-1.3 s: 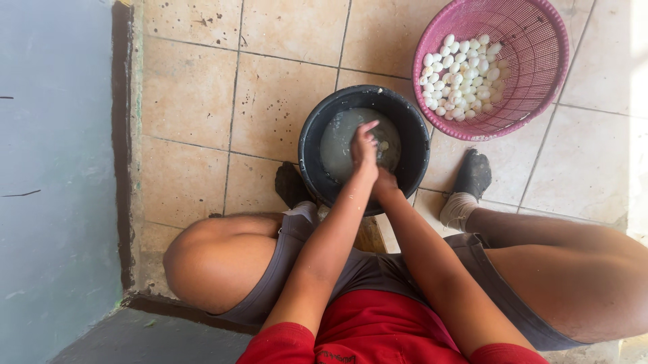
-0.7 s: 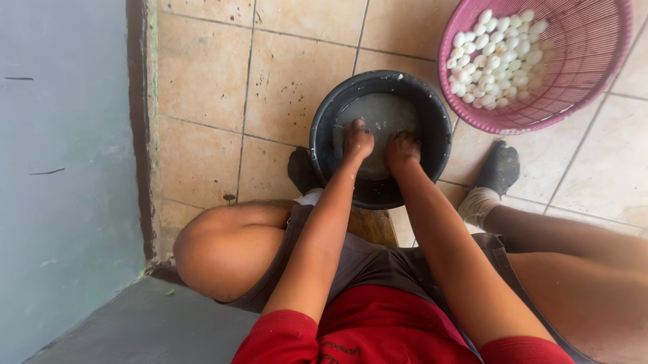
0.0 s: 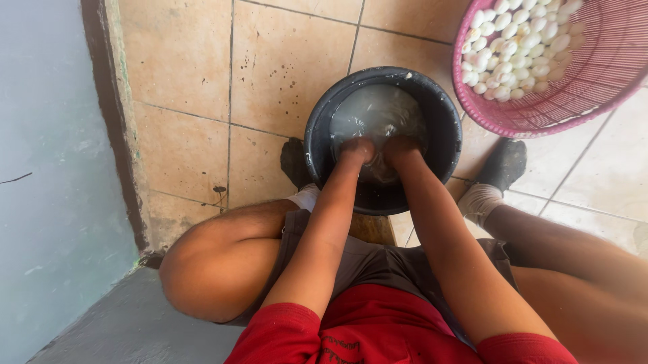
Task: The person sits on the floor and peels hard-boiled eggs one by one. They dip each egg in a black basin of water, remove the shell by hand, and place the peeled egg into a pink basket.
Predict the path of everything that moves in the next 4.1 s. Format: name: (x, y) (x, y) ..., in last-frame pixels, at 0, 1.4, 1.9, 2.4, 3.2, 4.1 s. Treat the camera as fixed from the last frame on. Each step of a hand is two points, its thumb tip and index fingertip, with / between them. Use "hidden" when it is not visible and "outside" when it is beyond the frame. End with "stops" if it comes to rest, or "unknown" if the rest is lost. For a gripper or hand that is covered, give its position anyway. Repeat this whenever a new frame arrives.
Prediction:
left hand: (366, 149)/(367, 149) (360, 139)/(364, 131) (357, 147)/(360, 125) (361, 149)/(368, 135) (388, 136)/(387, 142) (373, 151)/(372, 148)
right hand: (390, 155)/(392, 154) (384, 164)/(386, 157) (379, 177)/(385, 162) (378, 163)/(389, 147) (381, 149)/(386, 144) (386, 154)/(386, 146)

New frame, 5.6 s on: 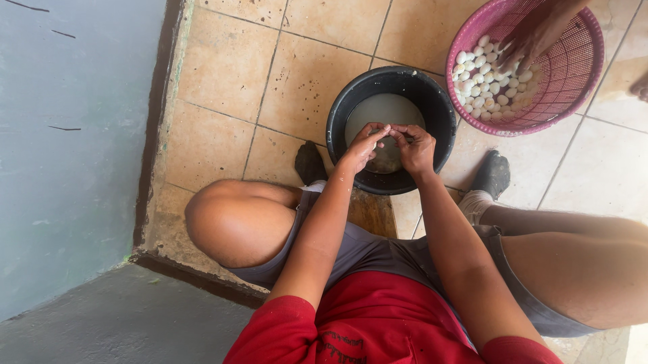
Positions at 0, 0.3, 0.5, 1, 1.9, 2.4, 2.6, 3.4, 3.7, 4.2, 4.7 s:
small quail egg: (387, 130) (388, 126) (388, 126) (392, 121) (400, 121) (395, 117) (390, 112) (395, 114) (390, 111) (398, 117) (404, 120)
left hand: (388, 127)/(386, 130) (389, 123)/(387, 127) (391, 122)/(383, 126) (394, 122)/(396, 115) (398, 124)/(400, 118) (390, 117)/(395, 110) (387, 114)/(386, 108) (392, 111)/(400, 108) (392, 117)/(392, 103) (398, 120)/(401, 109) (404, 123)/(406, 117)
right hand: (392, 131)/(392, 126) (399, 124)/(399, 125) (395, 126)/(396, 120) (400, 120)/(402, 122) (406, 118)/(406, 122) (415, 117)/(413, 116) (397, 125)/(404, 119) (406, 119)/(407, 122) (404, 123)/(408, 116) (408, 115)/(410, 119) (412, 116)/(415, 117)

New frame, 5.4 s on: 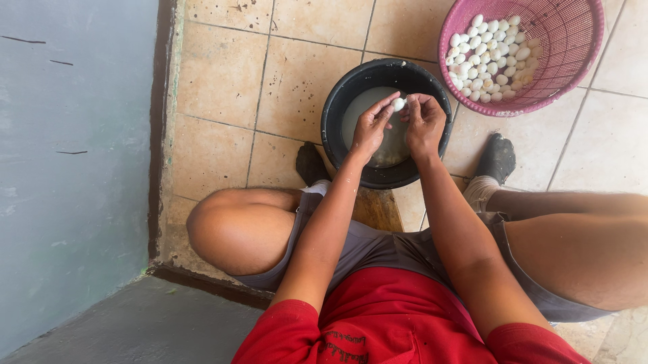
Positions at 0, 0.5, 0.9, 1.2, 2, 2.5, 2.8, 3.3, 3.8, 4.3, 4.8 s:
small quail egg: hidden (385, 98) (392, 104) (395, 100) (391, 99) (395, 102) (390, 99) (398, 104) (395, 105) (392, 104) (381, 105)
left hand: (393, 108)/(398, 94) (384, 99)/(388, 95) (396, 103)/(396, 105) (394, 103)/(398, 99) (389, 98)/(395, 97) (394, 101)/(402, 99) (388, 100)/(396, 98) (395, 104)/(404, 101) (393, 105)/(402, 102) (386, 99)/(402, 100) (374, 97)/(389, 105)
right hand: (411, 97)/(408, 101) (399, 106)/(400, 100) (401, 105)/(406, 106) (403, 101)/(405, 100) (401, 104)/(401, 100) (408, 101)/(410, 99) (399, 107)/(402, 101) (408, 101)/(409, 103) (400, 107)/(404, 104) (409, 101)/(406, 104) (395, 108)/(397, 101)

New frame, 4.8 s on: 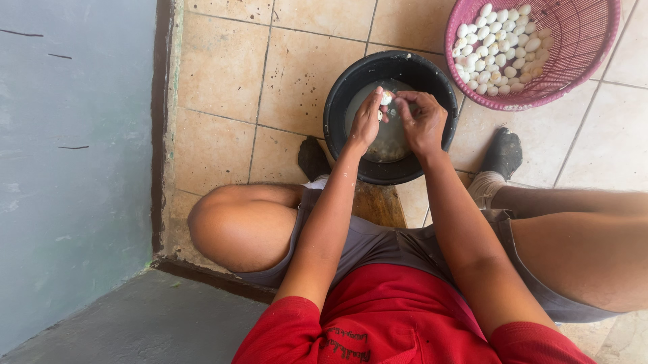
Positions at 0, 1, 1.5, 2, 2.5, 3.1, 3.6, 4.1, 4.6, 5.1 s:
small quail egg: (386, 98) hidden hidden hidden (476, 84) hidden hidden hidden hidden hidden
small speckled quail egg: (380, 115) hidden hidden hidden hidden hidden hidden hidden (393, 113) (404, 107)
left hand: (379, 90)/(394, 97) (391, 127)/(392, 130) (375, 133)/(371, 131) (407, 108)/(403, 117) (394, 109)/(399, 96) (388, 134)/(386, 130) (382, 165)/(385, 164) (383, 162)/(384, 161) (390, 99)/(402, 114) (400, 96)/(412, 111)
right hand: (399, 101)/(401, 94) (410, 123)/(421, 114) (406, 134)/(416, 131) (418, 111)/(402, 115) (487, 65)/(479, 59) (391, 139)/(404, 119) (390, 162)/(397, 154) (394, 159)/(393, 150) (389, 129)/(393, 105) (396, 115)/(404, 99)

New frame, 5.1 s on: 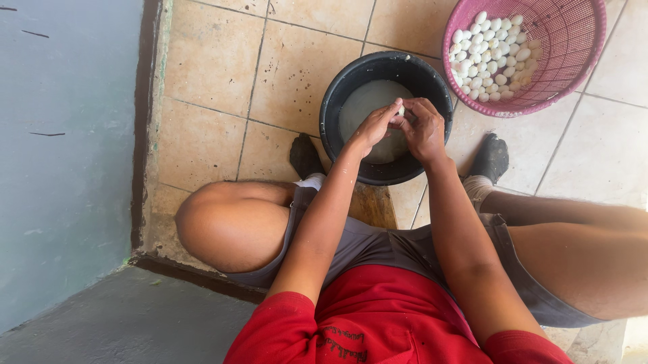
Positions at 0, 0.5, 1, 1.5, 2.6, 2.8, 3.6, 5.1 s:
small speckled quail egg: (400, 110) (402, 109) (395, 97) (407, 101) (408, 105) (403, 106) (404, 103) (397, 100)
left hand: (396, 99)/(406, 114) (403, 103)/(403, 114) (395, 99)/(395, 89) (401, 99)/(407, 97) (402, 101)/(409, 105) (400, 100)/(407, 103) (407, 104)/(413, 97) (393, 100)/(402, 87)
right hand: (393, 117)/(402, 102) (395, 117)/(405, 98) (404, 106)/(405, 101) (414, 102)/(418, 102) (415, 101)/(417, 104) (409, 105)/(411, 103) (420, 102)/(416, 106) (427, 105)/(426, 104)

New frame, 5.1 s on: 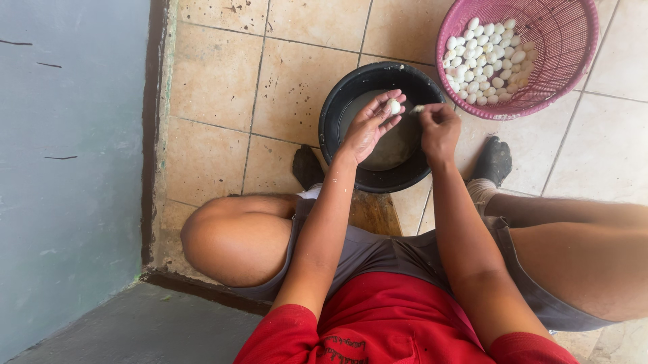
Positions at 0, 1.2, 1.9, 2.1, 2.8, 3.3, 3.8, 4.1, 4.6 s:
left hand: (389, 106)/(397, 94) (388, 104)/(391, 95) (393, 103)/(403, 107) (394, 104)/(404, 104) (382, 102)/(389, 96) (394, 114)/(400, 101) (370, 133)/(377, 128) (367, 131)/(368, 130) (377, 118)/(382, 116)
right hand: (423, 109)/(422, 108) (411, 112)/(413, 105) (407, 111)/(410, 113) (400, 115)/(403, 118) (403, 118)/(406, 111) (409, 108)/(409, 108) (396, 136)/(396, 135) (380, 174)/(390, 166) (364, 135)/(367, 135)

